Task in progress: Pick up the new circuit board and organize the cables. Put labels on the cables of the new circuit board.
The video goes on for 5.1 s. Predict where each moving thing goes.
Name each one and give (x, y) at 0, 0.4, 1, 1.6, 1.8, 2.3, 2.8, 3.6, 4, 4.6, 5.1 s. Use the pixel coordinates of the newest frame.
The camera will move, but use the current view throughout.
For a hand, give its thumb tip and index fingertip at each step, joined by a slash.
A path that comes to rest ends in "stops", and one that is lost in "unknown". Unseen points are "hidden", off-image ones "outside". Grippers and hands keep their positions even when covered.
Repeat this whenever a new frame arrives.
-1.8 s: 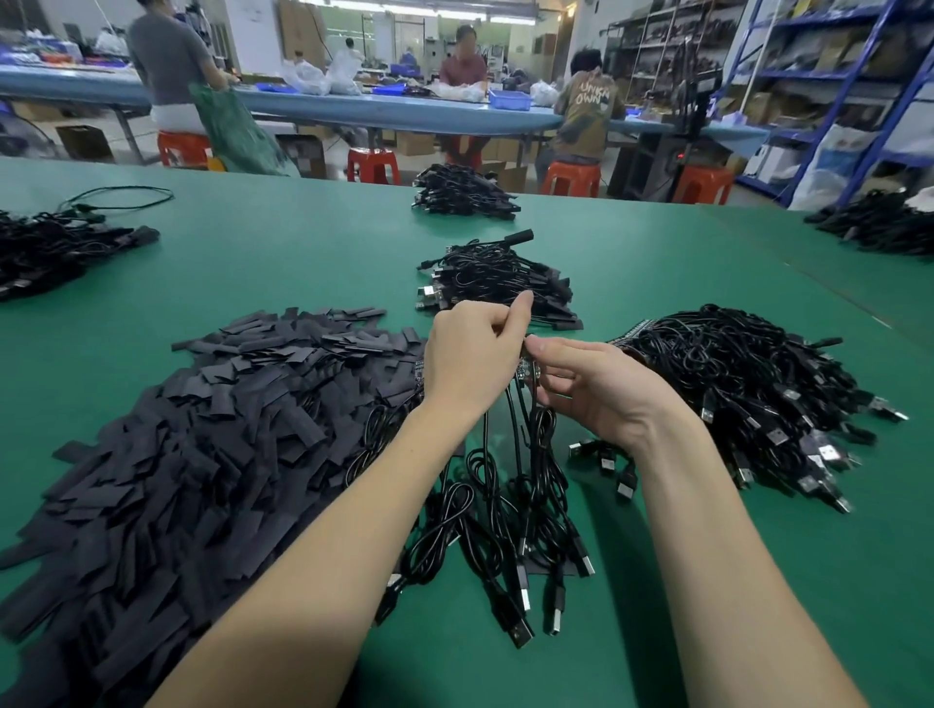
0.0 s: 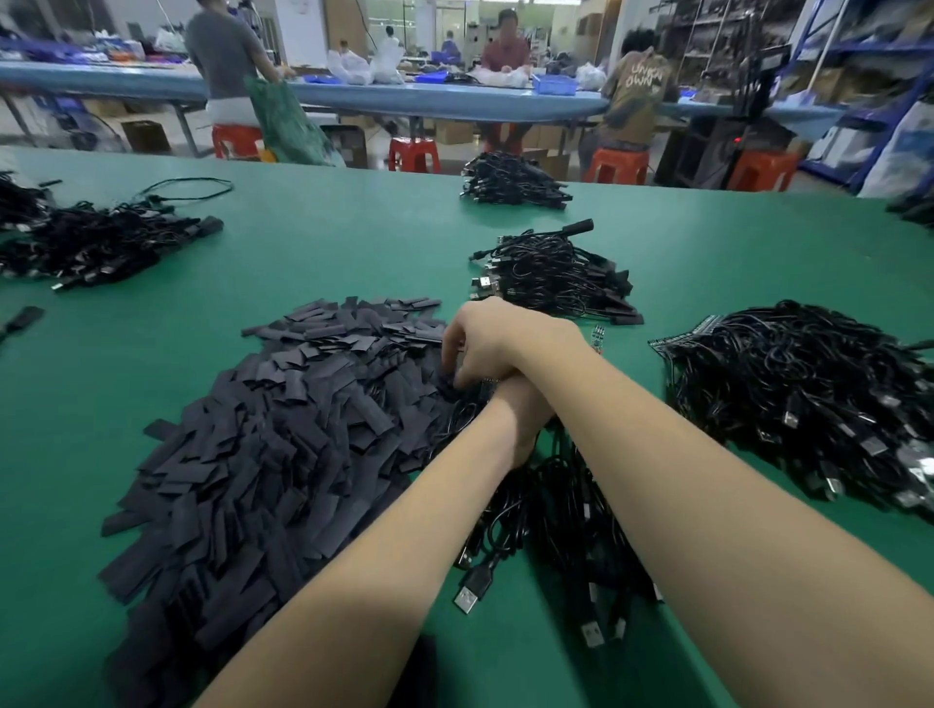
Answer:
coiled black USB cable with small circuit board: hidden (574, 418) (579, 409) (579, 406) (578, 407) (582, 404) (593, 399) stops
flat black label sleeve: hidden hidden (642, 325) (641, 318) (638, 323) (623, 336) (637, 337) (624, 344) (619, 341) (614, 342) (606, 343)
right hand: (457, 385)/(441, 374) (512, 287)/(517, 288) (645, 314)/(636, 300) (636, 315)/(627, 303) (638, 317)/(625, 310) (620, 335)/(615, 326) (640, 322)/(623, 336) (624, 329)/(612, 341) (614, 339)/(599, 345) (616, 329)/(617, 309) (616, 328)/(611, 306)

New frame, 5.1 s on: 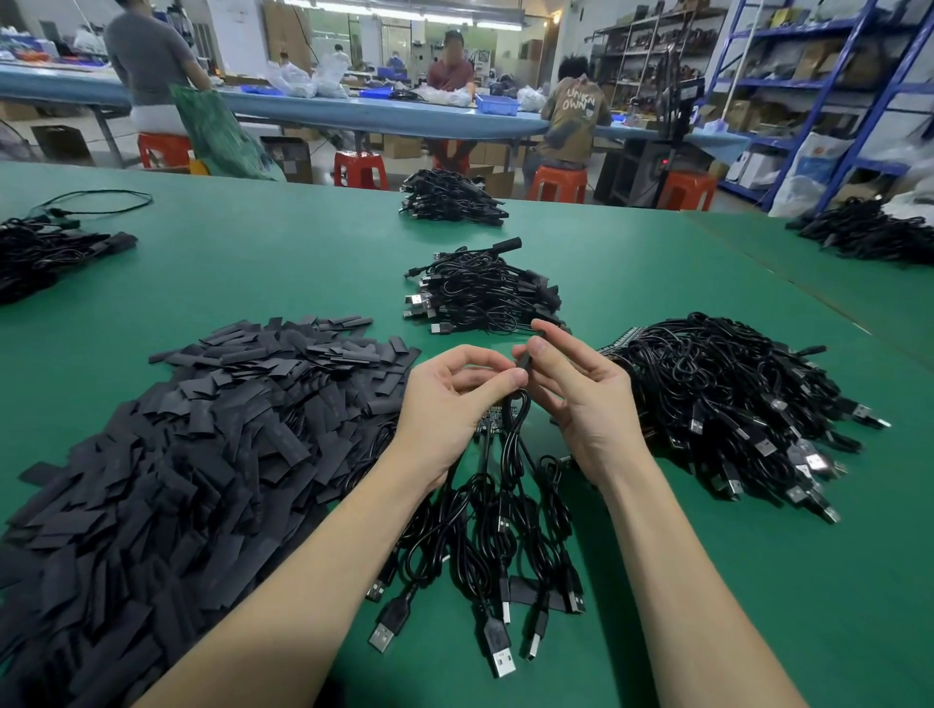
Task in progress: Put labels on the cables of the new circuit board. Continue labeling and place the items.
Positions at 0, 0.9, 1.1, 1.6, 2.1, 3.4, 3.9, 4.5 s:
circuit board strip with attached black USB cables: (470, 521) (470, 521) (470, 521) (470, 521) (470, 521) (464, 518) (454, 519) (451, 523)
coiled black USB cable with small circuit board: (512, 413) (541, 383) (528, 351) (496, 335) (493, 324) (476, 321) (476, 321) hidden
coiled black USB cable with small circuit board: (553, 505) (553, 505) (553, 505) (553, 505) (553, 505) (548, 496) (551, 489) (540, 438)
flat black label sleeve: (525, 361) (570, 337) (573, 291) (534, 342) (551, 331) hidden hidden hidden
flat black label sleeve: hidden (568, 424) (568, 424) (568, 424) (568, 424) (568, 424) (568, 424) (560, 400)
left hand: (525, 379)/(517, 369) (546, 409)/(522, 372) (534, 374)/(521, 356) (476, 336)/(484, 325) (486, 332)/(480, 323) (507, 321)/(472, 382) (501, 319)/(468, 379) (521, 371)/(511, 363)
right hand: (532, 346)/(530, 325) (579, 319)/(588, 305) (603, 318)/(606, 318) (566, 342)/(559, 342) (547, 349)/(539, 348) (506, 380)/(505, 380) (529, 363)/(536, 371) (525, 334)/(524, 343)

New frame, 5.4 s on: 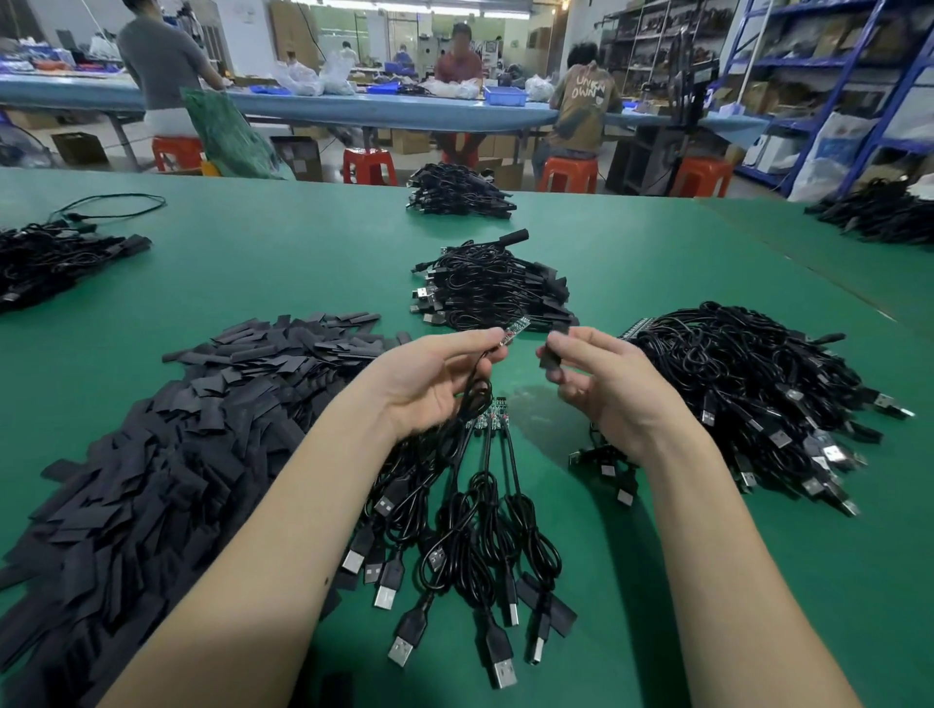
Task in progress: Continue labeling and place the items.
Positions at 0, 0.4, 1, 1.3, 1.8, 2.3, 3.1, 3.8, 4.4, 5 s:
coiled black USB cable with small circuit board: (461, 416) (460, 416) (462, 418) (463, 418) (464, 419) (462, 418) (458, 433) (473, 420) (473, 422) (482, 426)
flat black label sleeve: (552, 355) (566, 322) (567, 312) (571, 314) (573, 313) (569, 315) (565, 342) (565, 336) (552, 340) (535, 349)
left hand: (508, 342)/(511, 344) (512, 342)/(515, 345) (517, 348)/(521, 351) (518, 348)/(524, 351) (520, 351)/(527, 351) (516, 352)/(528, 350) (523, 369)/(529, 373) (530, 367)/(528, 359) (534, 366)/(521, 355) (527, 363)/(517, 353)
right hand: (543, 342)/(557, 345) (563, 315)/(559, 305) (561, 310)/(563, 298) (563, 315)/(565, 302) (566, 310)/(568, 302) (560, 315)/(562, 302) (559, 349)/(555, 329) (560, 330)/(557, 328) (538, 340)/(530, 339) (535, 333)/(536, 314)

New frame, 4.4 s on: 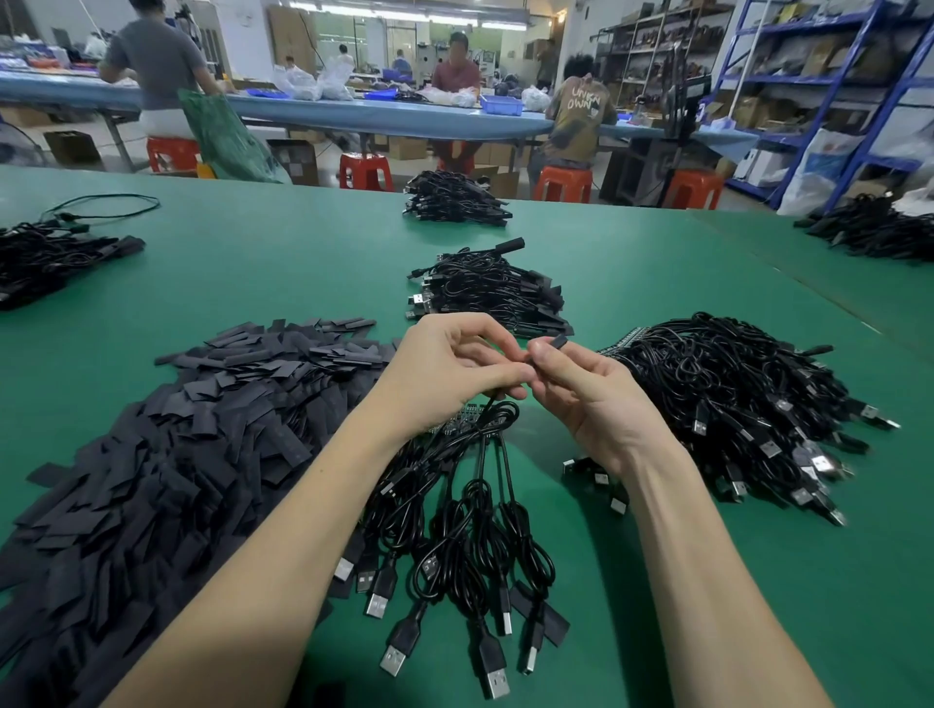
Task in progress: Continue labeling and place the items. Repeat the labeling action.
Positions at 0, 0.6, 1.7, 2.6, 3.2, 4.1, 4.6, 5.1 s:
coiled black USB cable with small circuit board: (470, 429) (478, 433) (495, 320) (472, 334) stops
coiled black USB cable with small circuit board: (525, 547) (525, 547) (525, 547) (524, 545) (530, 546) (505, 524) stops
flat black label sleeve: (549, 349) (531, 357) hidden (540, 351) stops
left hand: (530, 374)/(517, 363) (523, 371)/(514, 361) (490, 311)/(502, 306) (485, 350)/(459, 390) (505, 331)/(466, 381) (517, 380)/(514, 364) unknown
right hand: (534, 348)/(526, 347) (532, 341)/(532, 322) (574, 351)/(572, 346) (491, 397)/(499, 393) (498, 387)/(494, 384) (526, 330)/(530, 339) (398, 398)/(385, 388) (430, 342)/(434, 341)

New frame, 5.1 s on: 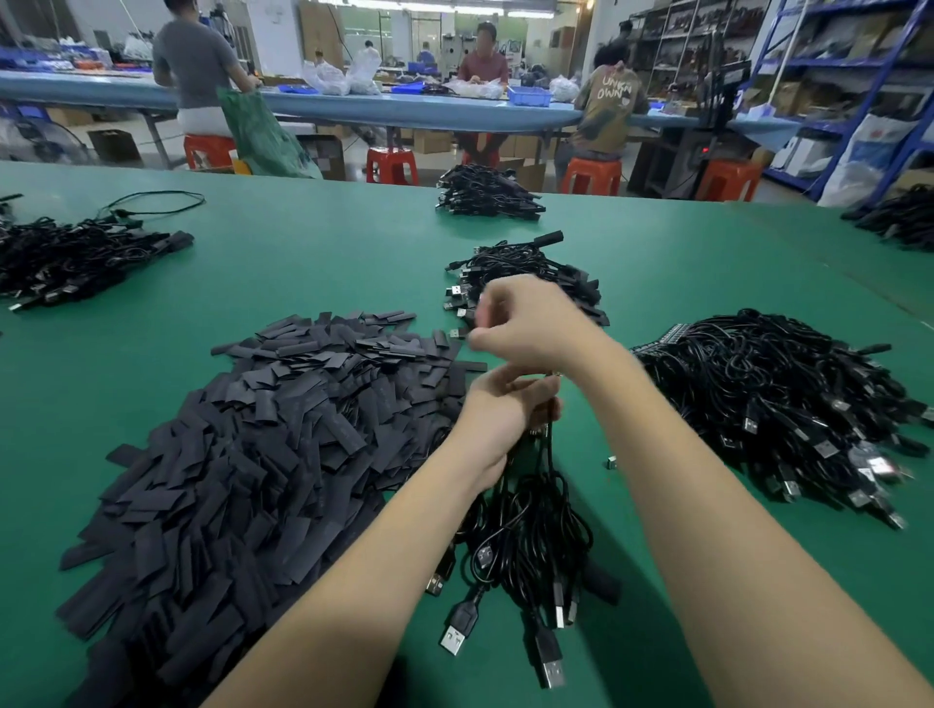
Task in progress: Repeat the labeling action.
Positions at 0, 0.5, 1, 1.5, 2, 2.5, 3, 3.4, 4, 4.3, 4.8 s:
coiled black USB cable with small circuit board: (555, 518) (551, 517) (548, 520) (548, 519) (547, 522) (547, 521) (552, 502) (552, 499) (557, 495) stops
flat black label sleeve: hidden (612, 359) (625, 343) (618, 343) (625, 367) (603, 367) (615, 350) (618, 353) (604, 356) (590, 357) (589, 354)
left hand: (553, 388)/(557, 377) (560, 385)/(564, 370) (569, 388)/(577, 372) (572, 390)/(582, 375) (574, 397)/(561, 385) (573, 395)/(550, 382) (578, 379)/(577, 364) (581, 388)/(588, 376) (586, 383)/(577, 372) (581, 373)/(572, 367) (580, 375)/(572, 367)
right hand: (476, 336)/(481, 335) (587, 364)/(611, 371) (614, 345)/(613, 330) (601, 350)/(607, 334) (611, 375)/(611, 350) (588, 382)/(588, 359) (611, 351)/(598, 349) (612, 349)/(602, 350) (596, 356)/(583, 357) (595, 344)/(597, 324) (592, 341)/(599, 322)

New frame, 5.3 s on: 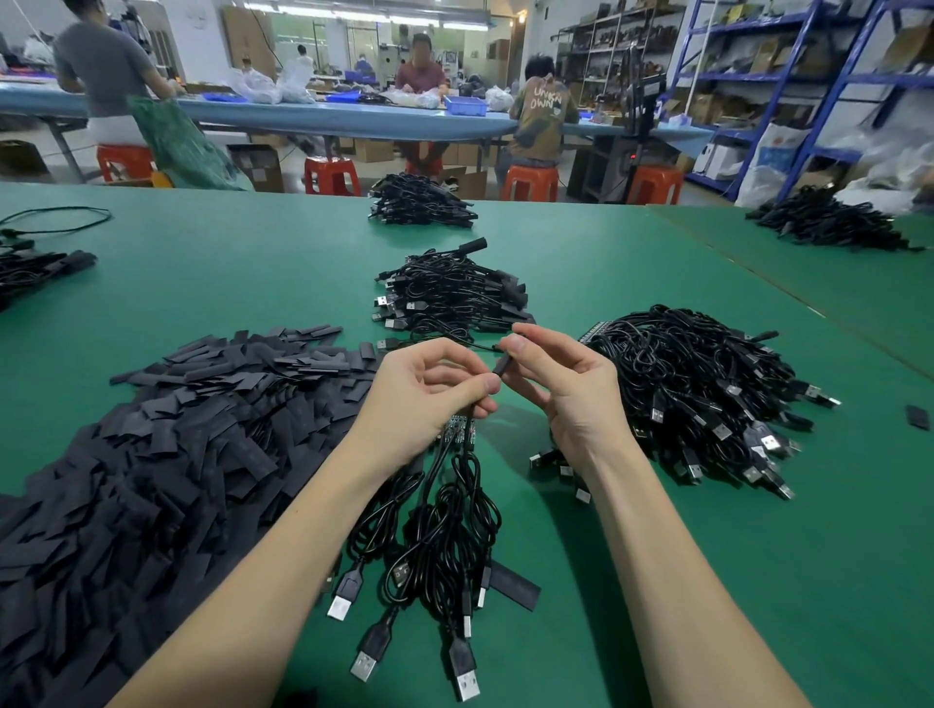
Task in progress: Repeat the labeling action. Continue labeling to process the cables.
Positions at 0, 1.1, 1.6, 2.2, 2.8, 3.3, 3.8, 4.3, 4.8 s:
circuit board strip with attached black USB cables: (413, 530) (413, 530) (413, 530) (391, 519) (389, 521) (396, 537) stops
coiled black USB cable with small circuit board: (473, 499) (485, 280) (456, 329) (437, 334) (437, 334) (437, 334) (437, 334) hidden hidden
coiled black USB cable with small circuit board: hidden (452, 534) (452, 534) (465, 544) (465, 542) (467, 512) (470, 504) (472, 500) (468, 482)
flat black label sleeve: (504, 362) (574, 288) (509, 345) stops
flat black label sleeve: (512, 585) (512, 585) (512, 585) (512, 585) (512, 585) (512, 585) (512, 585) (496, 585) (505, 515)
left hand: (495, 384)/(487, 377) (479, 289)/(492, 268) (450, 332)/(448, 323) (474, 405)/(468, 391) (460, 398)/(467, 385) (472, 371)/(473, 361) (476, 392)/(470, 370) (476, 385)/(472, 368) (466, 370)/(461, 352)
right hand: (507, 348)/(511, 336) (575, 333)/(572, 332) (485, 394)/(479, 398) (474, 405)/(477, 392) (476, 400)/(467, 388) (474, 371)/(484, 360) (489, 461)/(496, 444) (495, 553)/(503, 520) (507, 522)/(499, 485)

